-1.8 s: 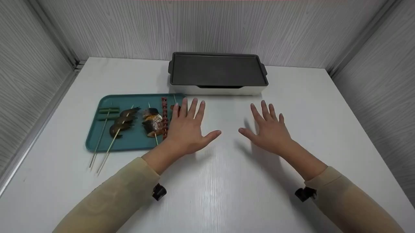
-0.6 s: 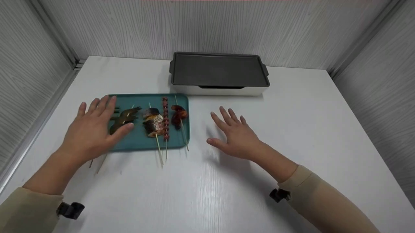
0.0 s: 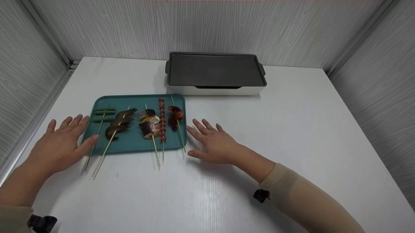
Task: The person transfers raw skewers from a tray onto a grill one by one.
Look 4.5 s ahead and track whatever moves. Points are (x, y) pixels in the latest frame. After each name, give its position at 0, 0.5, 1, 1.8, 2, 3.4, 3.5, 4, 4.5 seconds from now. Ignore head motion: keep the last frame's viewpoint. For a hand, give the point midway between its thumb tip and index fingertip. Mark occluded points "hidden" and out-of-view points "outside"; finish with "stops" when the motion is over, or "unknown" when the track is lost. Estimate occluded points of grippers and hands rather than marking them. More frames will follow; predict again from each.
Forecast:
teal plastic tray: (136, 124) (137, 123) (142, 124) (151, 124) (159, 123) (199, 121) stops
left hand: (90, 125) (91, 134) (96, 135) (106, 136) (114, 135) (156, 133) stops

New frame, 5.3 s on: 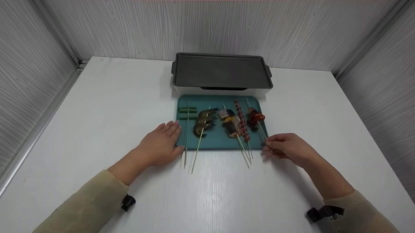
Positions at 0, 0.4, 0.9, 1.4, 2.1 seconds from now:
dark red octopus skewer: (255, 119) (256, 116) (263, 94) (265, 71) (261, 69)
right hand: (262, 140) (265, 138) (271, 119) (268, 91) (261, 85)

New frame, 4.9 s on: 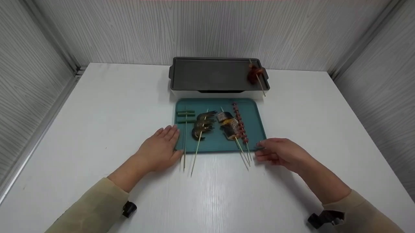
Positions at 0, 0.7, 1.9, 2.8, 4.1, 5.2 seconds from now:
thin red sausage skewer: (241, 124) (241, 124) (241, 123) (244, 122) (245, 91) (240, 72)
right hand: (256, 141) (250, 143) (247, 145) (249, 145) (251, 119) (241, 92)

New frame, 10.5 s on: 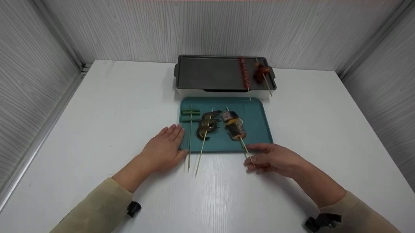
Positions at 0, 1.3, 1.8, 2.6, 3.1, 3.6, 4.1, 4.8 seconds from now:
silver fish chunk skewer: (234, 126) (233, 125) (234, 124) (236, 120) (237, 113) (238, 94) (236, 73) (235, 65)
right hand: (246, 150) (243, 151) (244, 150) (245, 147) (247, 142) (246, 124) (241, 103) (234, 88)

